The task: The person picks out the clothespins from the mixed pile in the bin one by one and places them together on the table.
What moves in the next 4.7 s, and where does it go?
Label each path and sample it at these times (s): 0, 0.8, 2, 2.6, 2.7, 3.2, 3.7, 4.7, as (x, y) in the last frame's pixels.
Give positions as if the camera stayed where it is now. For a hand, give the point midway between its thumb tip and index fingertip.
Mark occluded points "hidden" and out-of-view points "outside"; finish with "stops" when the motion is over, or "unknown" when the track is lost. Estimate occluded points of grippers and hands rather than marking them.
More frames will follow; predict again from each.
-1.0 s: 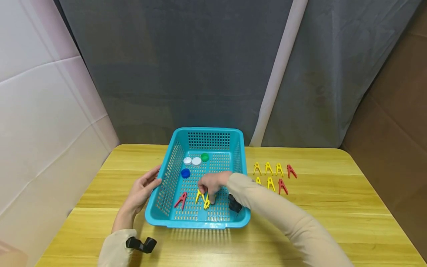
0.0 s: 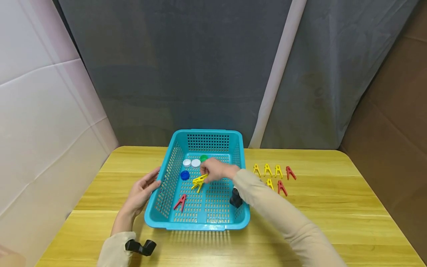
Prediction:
yellow clothespin: (199, 179) (219, 156) (285, 168) (298, 184) (298, 185) (295, 187) stops
right hand: (196, 178) (214, 158) (277, 172) (290, 187) (290, 189) (287, 192) (284, 182) (220, 149)

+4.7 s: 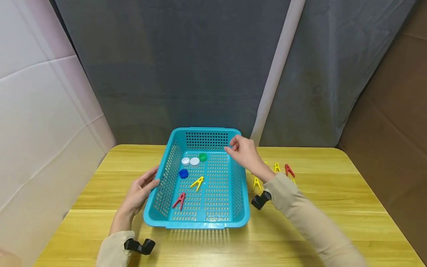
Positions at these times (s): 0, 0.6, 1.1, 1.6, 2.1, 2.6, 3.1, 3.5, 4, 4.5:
red clothespin: (180, 200) (180, 200) (180, 200) (180, 200) (177, 206) (181, 201) (184, 195) (187, 191) (185, 180) (192, 169)
right hand: (219, 147) (183, 165) (170, 183) (168, 196) (169, 202) (173, 201) (179, 195) (184, 190) (180, 182) (183, 171)

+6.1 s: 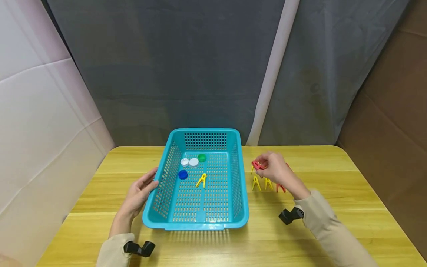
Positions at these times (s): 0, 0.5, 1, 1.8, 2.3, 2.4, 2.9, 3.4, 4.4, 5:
red clothespin: (258, 165) (269, 184) (271, 195) (270, 201) stops
right hand: (246, 168) (258, 185) (260, 197) (260, 202) (257, 188) (255, 182) (232, 165) (204, 159) (191, 174) (189, 183)

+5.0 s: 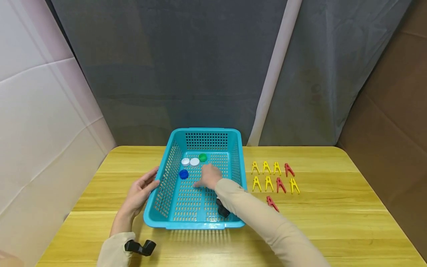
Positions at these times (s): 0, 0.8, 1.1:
yellow clothespin: (200, 174) (198, 166) (199, 159)
right hand: (190, 183) (192, 173) (194, 165)

